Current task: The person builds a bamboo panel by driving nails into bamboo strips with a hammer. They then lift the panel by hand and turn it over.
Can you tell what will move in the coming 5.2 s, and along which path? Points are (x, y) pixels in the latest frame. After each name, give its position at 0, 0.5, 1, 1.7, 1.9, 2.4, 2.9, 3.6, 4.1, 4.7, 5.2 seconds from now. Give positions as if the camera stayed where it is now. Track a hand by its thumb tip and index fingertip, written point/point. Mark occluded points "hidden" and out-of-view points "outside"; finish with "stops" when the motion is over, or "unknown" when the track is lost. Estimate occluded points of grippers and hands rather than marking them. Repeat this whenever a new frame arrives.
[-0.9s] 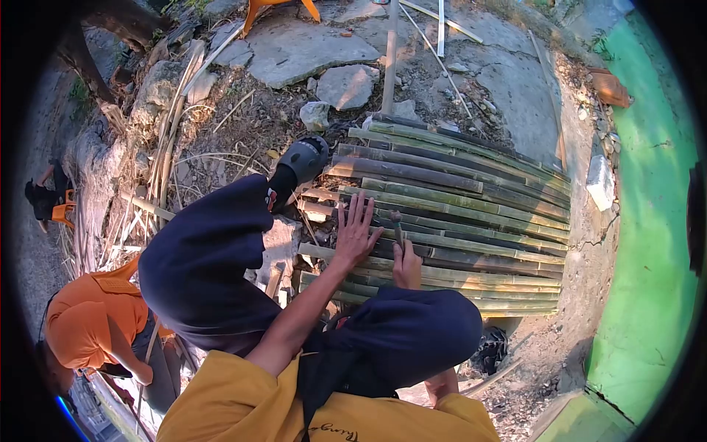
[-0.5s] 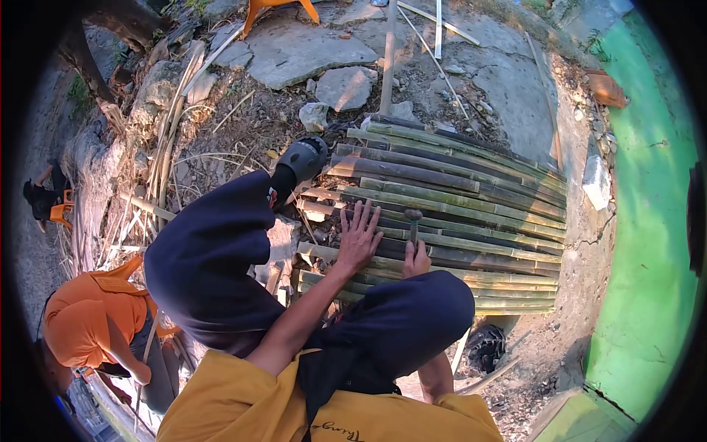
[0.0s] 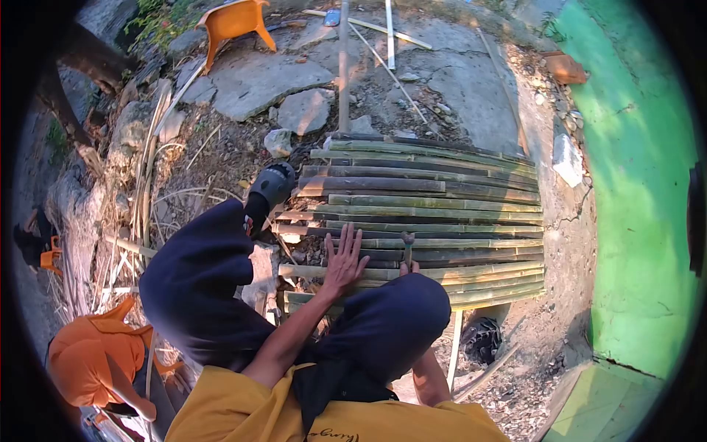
hammer with teal grip: (408, 254) (465, 316) (464, 345) (456, 350) stops
bamboo slat panel: (420, 221) (420, 221) (420, 221) (420, 221) (420, 221) (420, 218) (417, 222) (414, 219) (414, 212) (414, 204) (419, 201)
left hand: (369, 255)/(357, 226) (366, 250)/(359, 221) (408, 291)/(419, 267) (381, 254)/(373, 230) (337, 223)/(310, 214) (332, 228)/(326, 228) (337, 220)/(340, 225) (343, 221)/(343, 226) (346, 211)/(344, 217) (346, 195)/(347, 205) (353, 186)/(356, 198)
right hand: (403, 263)/(408, 263) (456, 313)/(458, 315) (457, 344)/(467, 345) (470, 308)/(458, 288) (470, 305)/(460, 288) (476, 308)/(464, 288) unknown

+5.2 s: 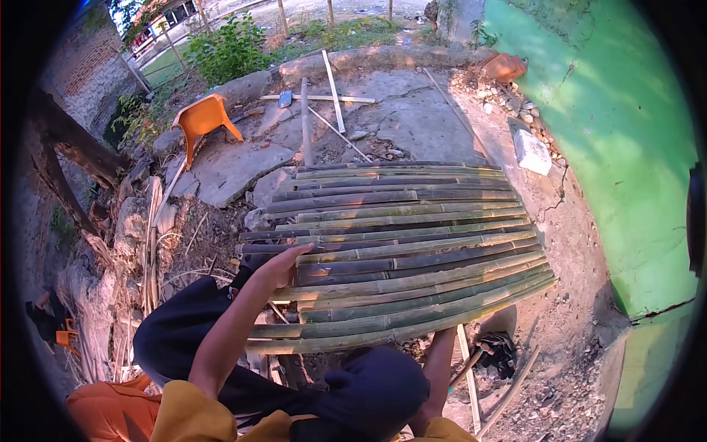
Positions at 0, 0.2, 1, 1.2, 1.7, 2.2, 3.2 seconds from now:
bamboo slat panel: (403, 245) (405, 242) (415, 172) (421, 139) (399, 5) outside (424, 68)
left hand: (311, 239)/(319, 249) (312, 241)/(299, 259) (373, 352)/(438, 302) (364, 237)/(447, 201) outside unknown
right hand: (382, 344)/(363, 343) (415, 325)/(394, 319) (548, 211)/(530, 180) (570, 160)/(550, 125) (578, 38)/(529, 18) outside (514, 106)/(494, 79)

